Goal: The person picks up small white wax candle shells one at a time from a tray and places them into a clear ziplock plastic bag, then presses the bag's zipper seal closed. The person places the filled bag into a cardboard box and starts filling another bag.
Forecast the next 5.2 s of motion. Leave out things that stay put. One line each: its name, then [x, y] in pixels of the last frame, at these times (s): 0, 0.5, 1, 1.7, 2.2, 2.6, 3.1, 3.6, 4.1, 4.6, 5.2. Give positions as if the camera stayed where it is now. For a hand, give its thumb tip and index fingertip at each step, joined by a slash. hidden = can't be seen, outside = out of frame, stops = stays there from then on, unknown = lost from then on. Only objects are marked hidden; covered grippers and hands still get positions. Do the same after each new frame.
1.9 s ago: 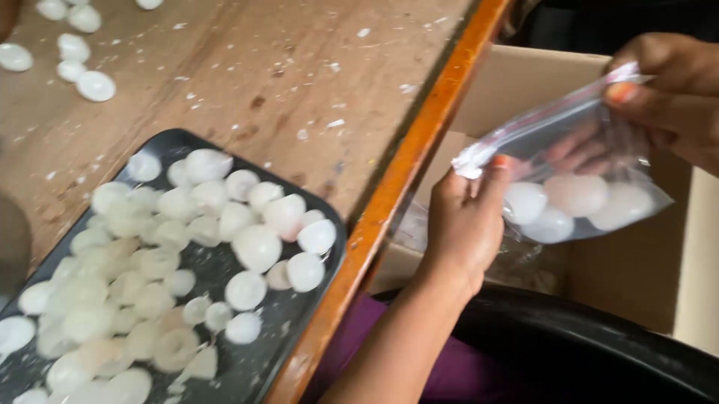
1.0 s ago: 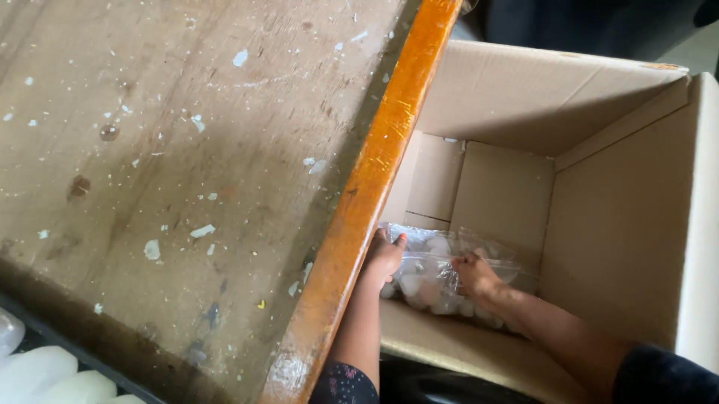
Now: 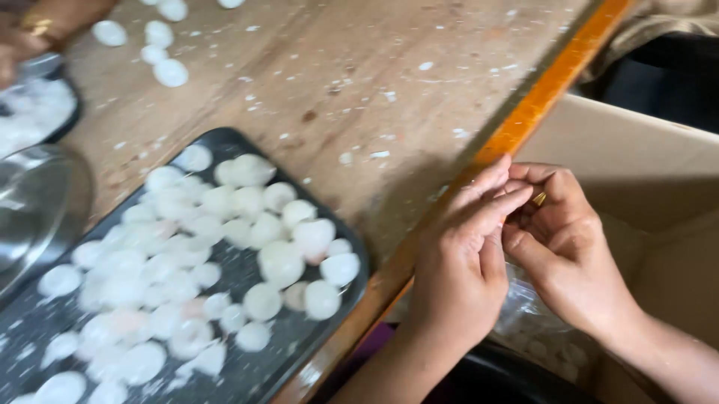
clear ziplock bag: hidden hidden hidden outside outside outside outside outside [11, 391] outside outside
left hand: [495, 215]/[517, 192] outside outside outside outside outside outside outside outside/[57, 391] outside outside
right hand: [503, 235]/[502, 183] [128, 389]/[101, 345] outside outside outside outside outside outside/[61, 389] outside/[76, 371] [47, 385]/outside [69, 367]/[44, 370]

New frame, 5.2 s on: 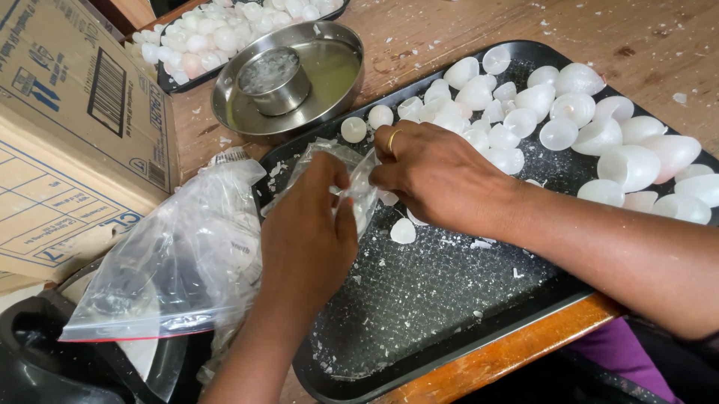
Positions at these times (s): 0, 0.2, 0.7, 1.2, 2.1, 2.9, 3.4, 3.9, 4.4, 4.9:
clear ziplock bag: [335, 183] [333, 189] [343, 198] [320, 147] [317, 205] [303, 190] [291, 187] [295, 196] [313, 202] [320, 212]
white wax candle shell: hidden hidden hidden hidden [375, 207] [308, 211] [314, 230] [312, 239] stops
small white wax candle shell: [358, 189] [358, 189] [358, 189] [358, 189] [358, 189] [358, 189] [358, 189] [375, 190] [370, 186] [329, 185]
left hand: [342, 205]/[340, 188] [325, 212]/[341, 201] [312, 210]/[329, 185] [314, 213]/[338, 182] [381, 241]/[368, 190] [271, 191]/[280, 153] [255, 194]/[269, 140] [249, 193]/[278, 153] [292, 216]/[307, 159] [306, 215]/[313, 165]
right hand: [397, 187]/[381, 182] [393, 211]/[386, 209] [382, 240]/[382, 228] [470, 202]/[447, 172] [395, 229]/[361, 190] [405, 180]/[390, 170] [403, 189]/[359, 186] [394, 210]/[350, 189] [369, 196]/[352, 180] [327, 203]/[333, 185]

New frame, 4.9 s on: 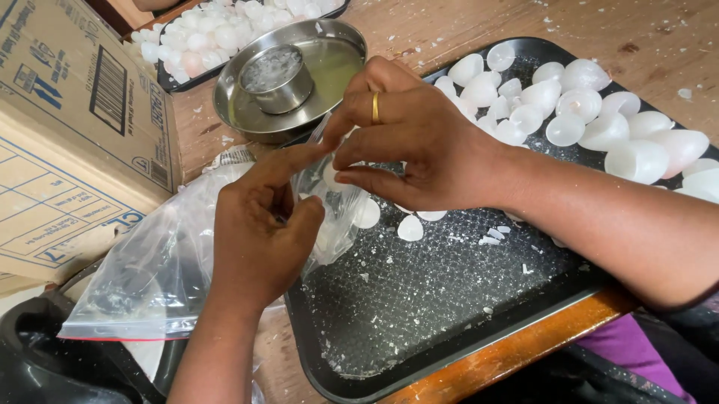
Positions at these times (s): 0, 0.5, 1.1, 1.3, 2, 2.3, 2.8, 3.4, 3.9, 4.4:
clear ziplock bag: [328, 202] [295, 191] [359, 207] [357, 205] [298, 187] [271, 183] [309, 195] [238, 181] [220, 180] [218, 189]
small white wax candle shell: [336, 175] [313, 201] [314, 198] [314, 197] [315, 194] [309, 196] [308, 197] [308, 198] [301, 203] hidden
pinkish wax candle shell: [404, 191] [404, 191] [402, 207] [396, 156] [324, 218] [302, 225] [289, 229] [274, 233] [261, 228] [249, 243]
white wax candle shell: [365, 213] [365, 213] [365, 213] [365, 213] [365, 213] [365, 206] [313, 176] [296, 206] [282, 199] [269, 213]
left hand: [313, 205]/[321, 155] [231, 181]/[242, 132] [324, 217]/[356, 155] [326, 217]/[357, 158] [266, 190]/[276, 133] [204, 176]/[212, 122] [289, 200]/[299, 137] [176, 176]/[179, 119] [160, 180]/[164, 117] [166, 190]/[167, 118]
right hand: [337, 190]/[343, 172] [360, 146]/[369, 139] [396, 208]/[392, 188] [388, 176]/[381, 152] [360, 165]/[370, 151] [374, 227]/[364, 206] [325, 206]/[320, 174] [334, 139]/[333, 117] [347, 220]/[304, 190] [357, 223]/[321, 220]

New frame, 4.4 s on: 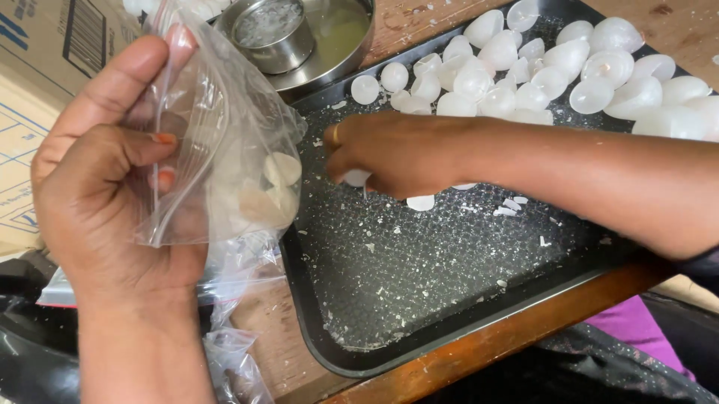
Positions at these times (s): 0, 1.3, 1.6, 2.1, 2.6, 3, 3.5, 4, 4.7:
clear ziplock bag: [219, 140] [349, 167] [397, 153] [382, 186] [401, 193] [406, 192] [477, 201] [479, 206] [486, 207]
pinkish wax candle shell: [258, 205] hidden [393, 178] [359, 206] [392, 201] [415, 198] [441, 194] stops
white wax candle shell: [282, 169] [381, 188] hidden hidden hidden hidden hidden hidden hidden
left hand: [156, 138]/[152, 45] [299, 184]/[320, 75] [323, 157]/[309, 38] [309, 116]/[317, 120] [361, 140]/[360, 132] [380, 136]/[383, 135] [466, 121]/[467, 123] [462, 118]/[465, 122] [445, 108]/[463, 113]
right hand: [374, 189]/[335, 185] [415, 155]/[413, 116] [382, 110]/[423, 106] [411, 110]/[412, 113] [414, 123]/[417, 115] [418, 129]/[416, 121] [518, 135]/[515, 126] [516, 144]/[505, 137] [543, 156]/[530, 150]

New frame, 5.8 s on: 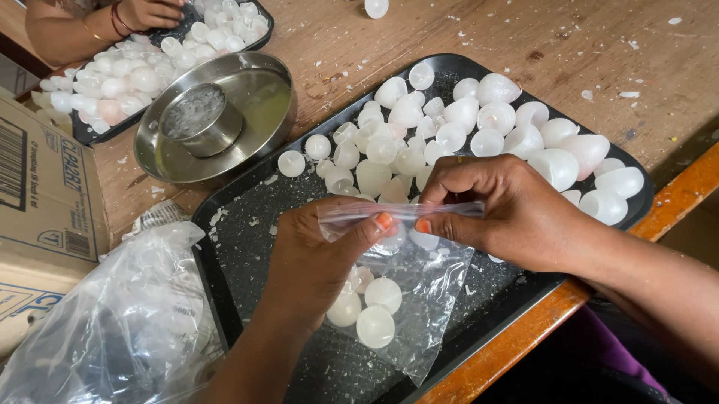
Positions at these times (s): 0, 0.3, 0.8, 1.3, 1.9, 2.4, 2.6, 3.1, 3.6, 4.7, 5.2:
clear ziplock bag: [399, 286] [398, 289] [400, 289] [397, 287] [390, 279] [392, 274] [397, 273] [599, 196] outside [683, 293] hidden
left hand: [383, 226]/[387, 215] [392, 230]/[394, 221] [396, 229]/[400, 219] [390, 227]/[394, 216] [348, 209]/[354, 203] [333, 194]/[340, 192] [337, 193]/[345, 196] [352, 221]/[372, 194] unknown
right hand: [429, 234]/[421, 226] [424, 231]/[418, 227] [422, 231]/[414, 225] [446, 227]/[441, 224] [450, 226]/[436, 217] [457, 225]/[447, 219] [464, 222]/[457, 222] [703, 125]/[675, 145] outside [699, 279]/[686, 269] [642, 288]/[621, 270]

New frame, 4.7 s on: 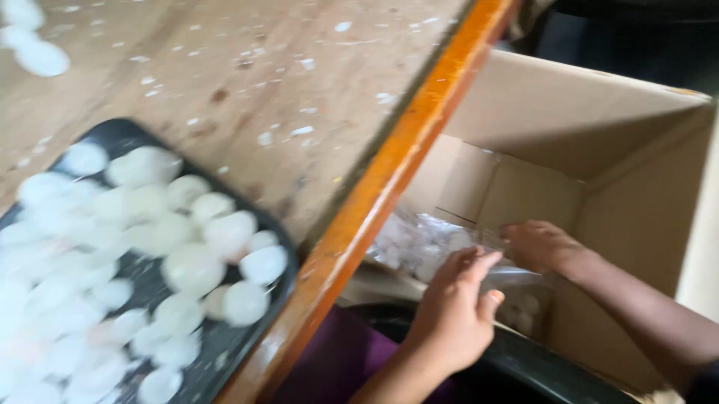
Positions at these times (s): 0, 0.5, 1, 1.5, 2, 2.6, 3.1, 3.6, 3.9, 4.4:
left hand: [494, 291]/[492, 251] outside outside outside unknown
right hand: [509, 252]/[503, 241] [285, 391]/[279, 368] [365, 252]/[359, 251] outside outside outside [100, 341]/[101, 335] outside/[67, 342] [83, 367]/[89, 318] [90, 382]/[83, 331]

